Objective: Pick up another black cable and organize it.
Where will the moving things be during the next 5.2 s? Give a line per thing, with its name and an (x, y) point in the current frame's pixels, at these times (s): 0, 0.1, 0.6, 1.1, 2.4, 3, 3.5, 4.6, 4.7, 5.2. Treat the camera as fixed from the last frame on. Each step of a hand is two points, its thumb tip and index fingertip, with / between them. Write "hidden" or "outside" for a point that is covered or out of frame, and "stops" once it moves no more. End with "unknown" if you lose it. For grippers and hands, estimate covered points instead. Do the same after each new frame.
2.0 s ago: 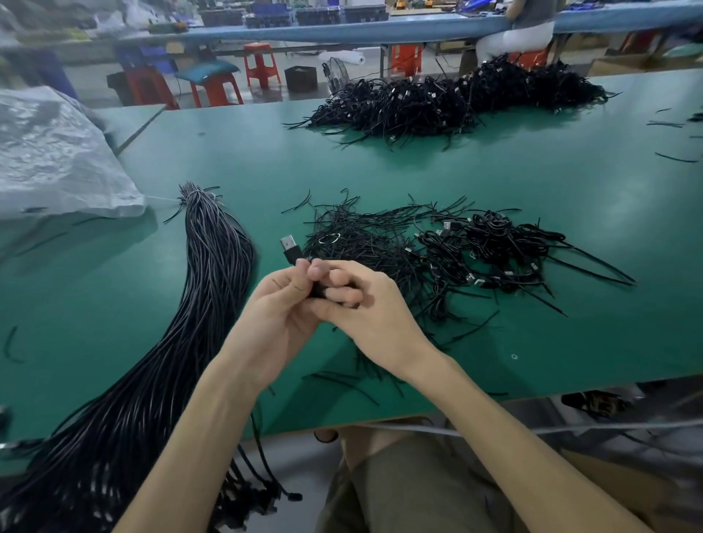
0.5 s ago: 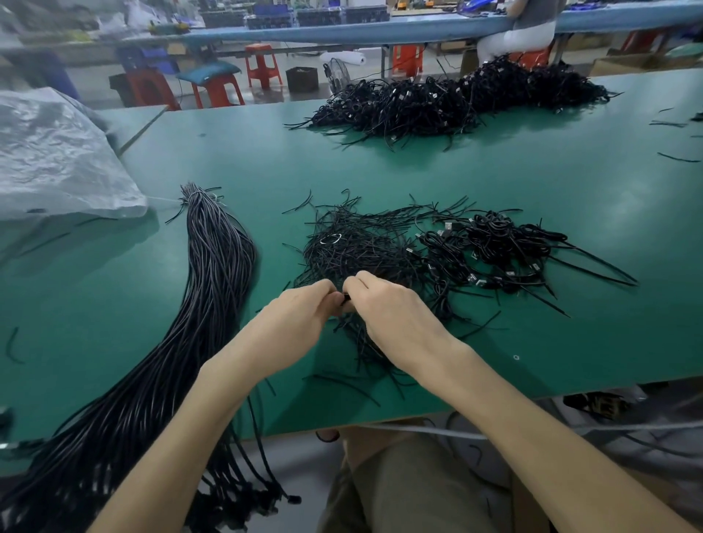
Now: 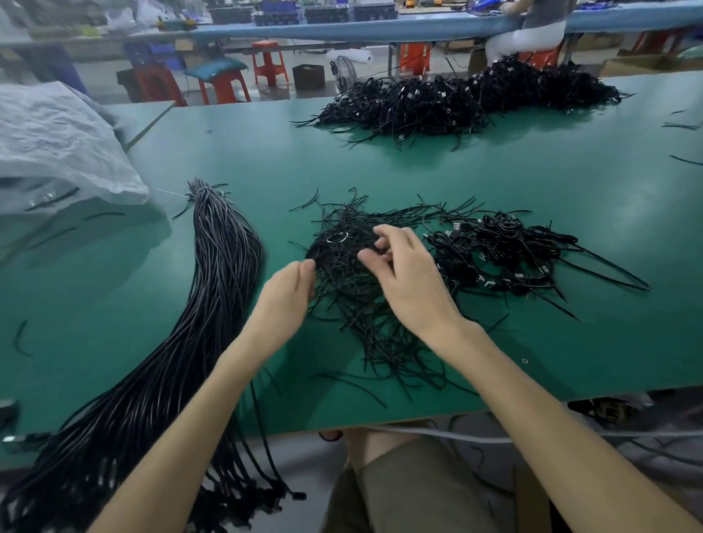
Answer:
black USB cable: (311, 275) (294, 251) (292, 253) (296, 254) (310, 257) (316, 264) (336, 283) (318, 293) stops
black twist tie: hidden hidden hidden hidden (321, 264) (323, 268) hidden (328, 296) (330, 298) hidden
left hand: (310, 258)/(307, 291) (289, 253)/(294, 284) (288, 257)/(295, 286) (295, 258)/(300, 286) (303, 258)/(311, 290) (310, 261)/(311, 293) (332, 278)/(318, 312) (322, 284)/(304, 318) (323, 283)/(312, 314) (318, 283)/(321, 330)
right hand: (362, 249)/(373, 229) (387, 234)/(383, 238) (375, 286)/(373, 275) (376, 261)/(376, 254) (326, 267)/(324, 265) (331, 259)/(334, 251) (320, 306)/(319, 280) (314, 307)/(342, 301) (307, 316)/(341, 303) (313, 306)/(325, 322)

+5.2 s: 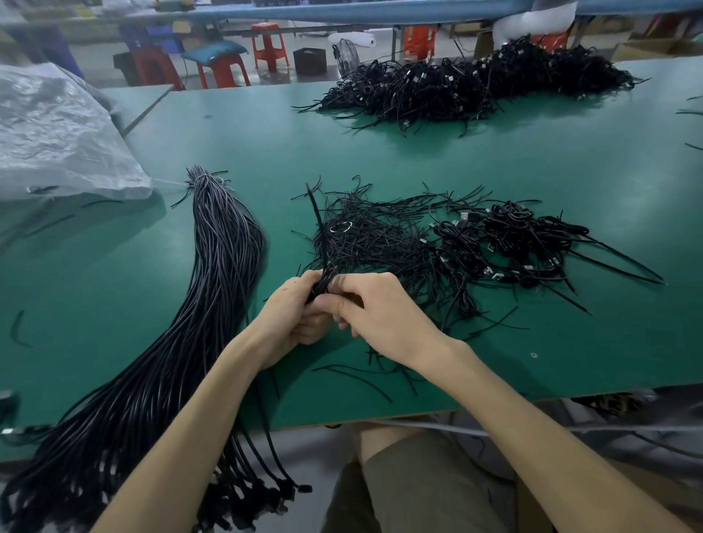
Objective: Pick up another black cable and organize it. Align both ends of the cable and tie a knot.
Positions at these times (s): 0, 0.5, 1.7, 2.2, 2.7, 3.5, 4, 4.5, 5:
black USB cable: (321, 284) (314, 276) (331, 307) (330, 309) (327, 289) (347, 298) (353, 307) (357, 307) (361, 312)
black twist tie: hidden hidden (339, 305) (336, 301) (335, 299) (359, 288) (360, 305) (372, 302) hidden
left hand: (322, 274)/(325, 322) (317, 264)/(294, 303) (330, 315)/(339, 284) (328, 292)/(351, 291) (340, 303)/(337, 288) (333, 280)/(351, 289) (364, 324)/(356, 302) (349, 307)/(361, 294) (353, 316)/(369, 297)
right hand: (317, 298)/(330, 315) (314, 290)/(315, 308) (345, 303)/(371, 332) (338, 305)/(369, 329) (342, 303)/(364, 335) (366, 289)/(390, 327) (365, 307)/(391, 340) (374, 302)/(394, 334) (378, 303)/(369, 316)

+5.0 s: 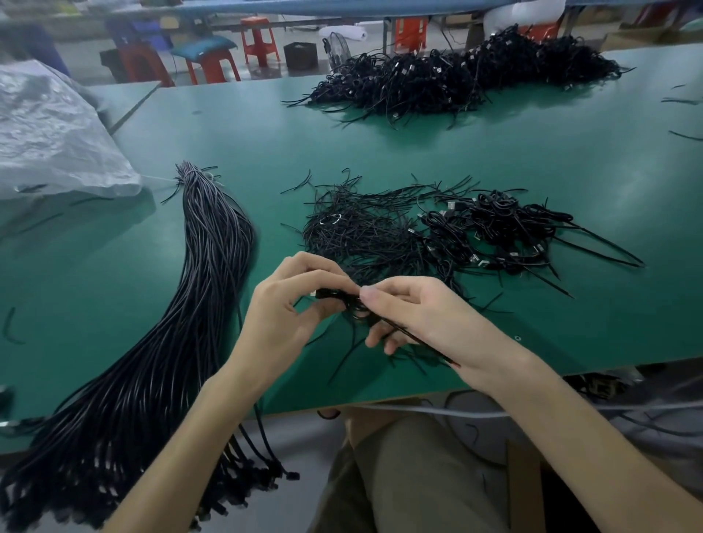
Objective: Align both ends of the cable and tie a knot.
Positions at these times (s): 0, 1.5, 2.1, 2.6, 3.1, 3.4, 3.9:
black USB cable: hidden (360, 274) (362, 283) (344, 296) (330, 315) (366, 310) (356, 291)
left hand: (339, 303)/(355, 285) (327, 282)/(335, 296) (323, 300)/(348, 282) (301, 269)/(327, 265) (288, 248)/(298, 277) (363, 322)/(361, 352) (362, 303)/(363, 314)
right hand: (363, 290)/(355, 304) (436, 269)/(398, 250) (397, 288)/(396, 223) (355, 305)/(356, 319) (341, 305)/(366, 344) (368, 252)/(370, 300) (354, 261)/(354, 263)

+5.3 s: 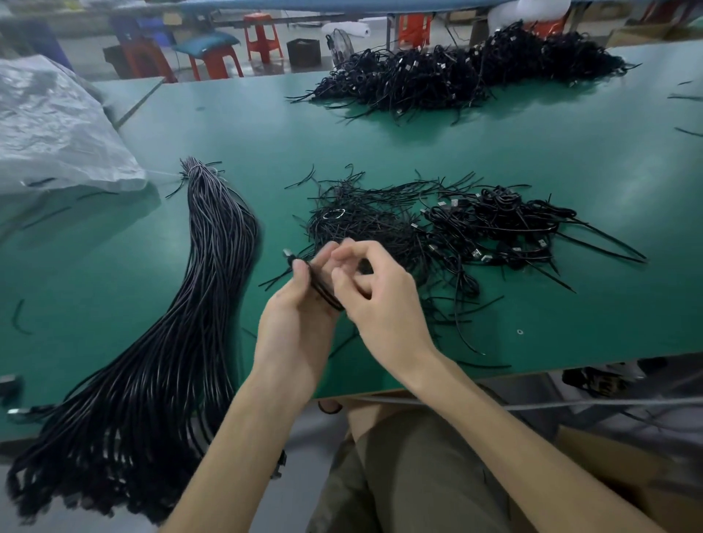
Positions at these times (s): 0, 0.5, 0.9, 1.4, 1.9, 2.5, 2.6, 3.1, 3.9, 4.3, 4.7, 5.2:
black USB cable: (321, 288) (368, 296) (339, 287) (311, 286) (333, 296) (330, 293) (333, 285) (303, 240) (301, 240) (317, 258) (322, 259) (312, 258)
black twist tie: hidden hidden hidden hidden hidden hidden hidden hidden (344, 213) (325, 258) (325, 264) (309, 268)
left hand: (305, 262)/(340, 251) (361, 306)/(365, 335) (328, 264)/(361, 260) (291, 256)/(300, 255) (324, 303)/(338, 304) (343, 292)/(327, 312) (340, 283)/(320, 302) (295, 242)/(309, 270) (294, 242)/(307, 269) (303, 244)/(311, 277) (307, 243)/(310, 278) (298, 260)/(310, 279)
right hand: (337, 270)/(335, 259) (372, 239)/(368, 232) (350, 252)/(350, 242) (318, 300)/(329, 276) (327, 323)/(325, 304) (361, 298)/(350, 308) (356, 289)/(348, 295) (376, 246)/(391, 237) (352, 218)/(356, 216) (321, 257)/(339, 253) (321, 265)/(341, 259) (300, 272)/(304, 265)

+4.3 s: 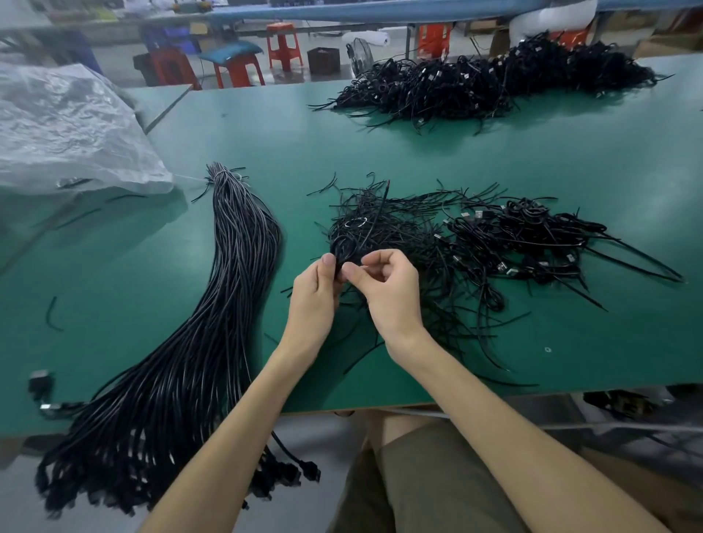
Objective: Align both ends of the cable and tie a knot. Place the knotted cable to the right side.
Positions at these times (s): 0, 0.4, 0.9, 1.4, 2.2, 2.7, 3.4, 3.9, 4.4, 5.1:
black USB cable: (342, 267) (346, 268) (337, 267) (324, 268) (326, 269) (332, 270) (338, 270) (350, 264) (334, 269) (342, 272)
black twist tie: (349, 267) (349, 273) (334, 277) (330, 277) (328, 277) (331, 280) hidden hidden (344, 278) (339, 282)
left hand: (328, 253)/(335, 285) (332, 252)/(334, 286) (323, 269)/(335, 288) (313, 268)/(309, 293) (317, 269)/(314, 291) (320, 270)/(314, 291) (325, 254)/(342, 276) (349, 261)/(358, 279) (332, 274)/(349, 271) (334, 288)/(344, 273)
right hand: (345, 266)/(364, 263) (345, 274)/(365, 268) (325, 281)/(329, 273) (339, 279)/(339, 281) (332, 279)/(338, 281) (340, 281)/(347, 293) (346, 280)/(354, 294) (350, 279)/(360, 293) (349, 280)/(359, 293) (343, 283)/(355, 296)

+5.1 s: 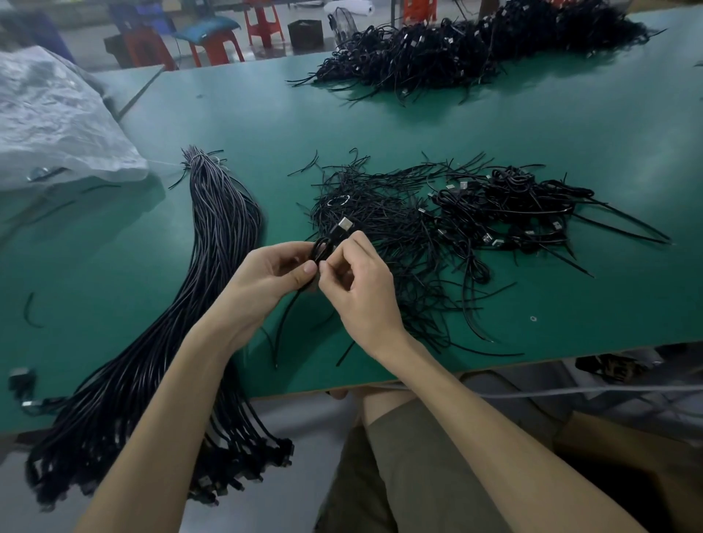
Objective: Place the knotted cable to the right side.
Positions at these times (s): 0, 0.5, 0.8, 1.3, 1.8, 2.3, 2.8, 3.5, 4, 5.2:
black USB cable: (322, 251) (305, 254) (310, 259) (313, 264) (307, 262) (305, 251) (308, 249) (390, 224) (495, 195) (492, 195)
left hand: (315, 268)/(325, 252) (308, 271)/(316, 257) (313, 271)/(316, 258) (313, 251)/(312, 258) (309, 269)/(315, 269) (317, 261)/(315, 249) (316, 258)/(314, 247) (327, 250)/(332, 238) (272, 282)/(242, 279) (231, 283)/(220, 290)
right hand: (324, 262)/(337, 275) (322, 259)/(332, 277) (326, 257)/(333, 274) (325, 259)/(335, 275) (314, 269)/(327, 283) (324, 258)/(333, 276) (322, 251)/(326, 270) (385, 205)/(383, 216) (480, 190)/(493, 187) (400, 250)/(393, 241)

